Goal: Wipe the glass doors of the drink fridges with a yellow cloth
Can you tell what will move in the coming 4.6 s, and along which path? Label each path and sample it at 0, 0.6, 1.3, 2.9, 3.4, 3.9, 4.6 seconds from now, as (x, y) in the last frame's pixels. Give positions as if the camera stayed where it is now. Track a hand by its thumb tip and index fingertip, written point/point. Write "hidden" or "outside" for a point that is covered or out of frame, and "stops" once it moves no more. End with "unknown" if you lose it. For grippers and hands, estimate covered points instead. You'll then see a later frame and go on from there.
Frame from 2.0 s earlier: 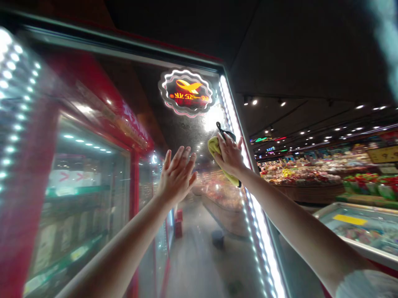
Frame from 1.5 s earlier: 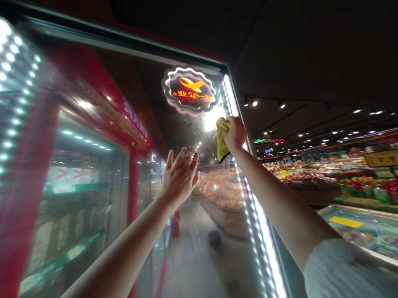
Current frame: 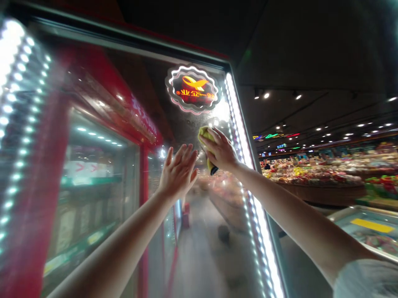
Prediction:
yellow cloth: (207, 144) (213, 147) (187, 140) (158, 171) (153, 153) (137, 148) (123, 150)
left hand: (196, 169)/(200, 151) (191, 170)/(192, 151) (175, 177)/(175, 157) (131, 178)/(133, 160) (130, 167)/(138, 164) (126, 169)/(133, 166) (37, 203)/(56, 187)
right hand: (209, 146)/(203, 132) (212, 150)/(203, 141) (189, 143)/(179, 132) (158, 172)/(145, 166) (150, 163)/(148, 149) (139, 162)/(133, 149) (120, 150)/(111, 135)

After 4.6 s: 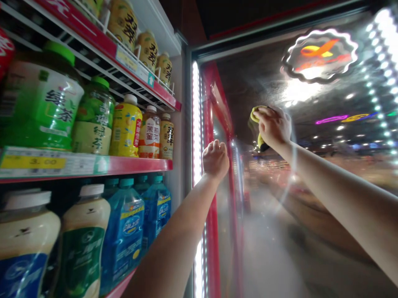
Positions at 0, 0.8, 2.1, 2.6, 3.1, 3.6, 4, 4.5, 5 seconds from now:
yellow cloth: (259, 123) (227, 138) (225, 149) (253, 139) (276, 124) (322, 113) (338, 122) (350, 112) (376, 122)
left hand: (222, 153)/(223, 147) (222, 164)/(217, 150) (215, 160)/(212, 146) (242, 147)/(240, 129) (262, 148)/(262, 127) (290, 143)/(298, 120) (313, 148)/(325, 123) (327, 152)/(342, 129) (345, 156)/(356, 134)
right hand: (258, 123)/(249, 113) (224, 138)/(214, 137) (221, 150)/(213, 147) (254, 139)/(242, 131) (278, 125)/(266, 115) (326, 112)/(313, 99) (342, 126)/(323, 113) (356, 111)/(340, 100) (380, 119)/(367, 106)

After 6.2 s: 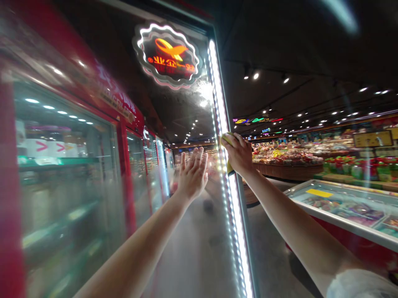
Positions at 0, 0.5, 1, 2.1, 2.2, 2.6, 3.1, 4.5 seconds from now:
yellow cloth: (229, 149) (224, 115) (234, 172) (207, 168) (210, 159) (207, 165) (204, 140) (154, 166)
left hand: (204, 173)/(209, 153) (213, 168)/(218, 151) (216, 173)/(221, 155) (184, 183)/(188, 161) (183, 185)/(187, 162) (162, 194)/(165, 170) (147, 187)/(150, 164) (110, 202)/(107, 175)
right hand: (227, 147)/(220, 140) (223, 115)/(214, 110) (232, 179)/(224, 171) (205, 169)/(195, 157) (208, 161)/(200, 150) (206, 163)/(196, 155) (205, 139)/(198, 132) (152, 168)/(138, 160)

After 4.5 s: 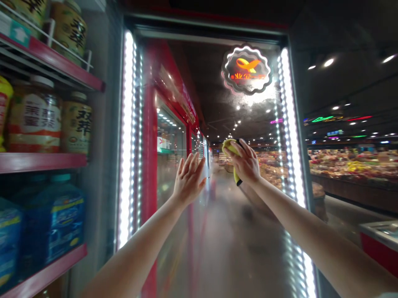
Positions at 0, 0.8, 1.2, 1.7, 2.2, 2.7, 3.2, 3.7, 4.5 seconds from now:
yellow cloth: (232, 155) (198, 162) (186, 161) (177, 165) (175, 179) (162, 175) (152, 156) (144, 147) (145, 171)
left hand: (203, 177)/(205, 157) (185, 188)/(186, 167) (177, 192)/(177, 171) (167, 199)/(165, 177) (163, 201)/(161, 181) (158, 204)/(153, 183) (149, 209)/(146, 189) (150, 210)/(146, 189) (146, 216)/(140, 195)
right hand: (230, 157)/(221, 149) (200, 167)/(189, 156) (186, 167)/(176, 155) (179, 171)/(167, 160) (178, 187)/(163, 179) (163, 181)/(149, 172) (151, 163)/(142, 155) (141, 154)/(136, 151) (142, 179)/(133, 180)

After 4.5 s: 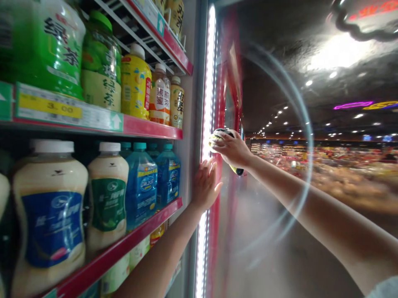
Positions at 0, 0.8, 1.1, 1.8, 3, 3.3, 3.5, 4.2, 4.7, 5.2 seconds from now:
yellow cloth: (220, 142) (252, 161) (259, 144) (266, 154) (355, 167) (374, 156) (365, 178) outside outside outside
left hand: (219, 181)/(219, 162) (222, 168)/(225, 150) (228, 161)/(233, 144) (245, 163)/(250, 145) (291, 169)/(306, 149) (312, 174)/(334, 156) (321, 179)/(343, 163) (361, 185)/(396, 167) (368, 191)/outside (362, 197)/outside
right hand: (218, 150)/(209, 150) (248, 165)/(239, 152) (257, 152)/(248, 140) (265, 160)/(255, 147) (349, 169)/(345, 150) (372, 163)/(363, 145) (365, 180)/(356, 162) outside outside outside

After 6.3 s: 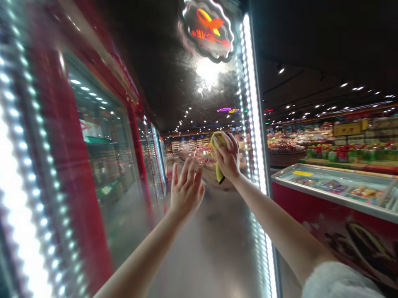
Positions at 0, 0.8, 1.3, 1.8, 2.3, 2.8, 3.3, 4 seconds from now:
yellow cloth: (218, 148) (203, 151) (180, 156) (148, 171) (105, 198) (75, 211) (73, 216) (92, 261)
left hand: (202, 182)/(204, 163) (173, 192)/(170, 173) (155, 204)/(149, 182) (129, 226)/(117, 201) (88, 260)/(80, 231) (53, 290)/(58, 253) outside/(42, 269) outside/(31, 297)
right hand: (219, 151)/(215, 139) (203, 153)/(197, 140) (179, 160)/(171, 145) (148, 178)/(134, 162) (110, 205)/(79, 197) (69, 232)/(42, 229) (51, 245)/(41, 241) outside

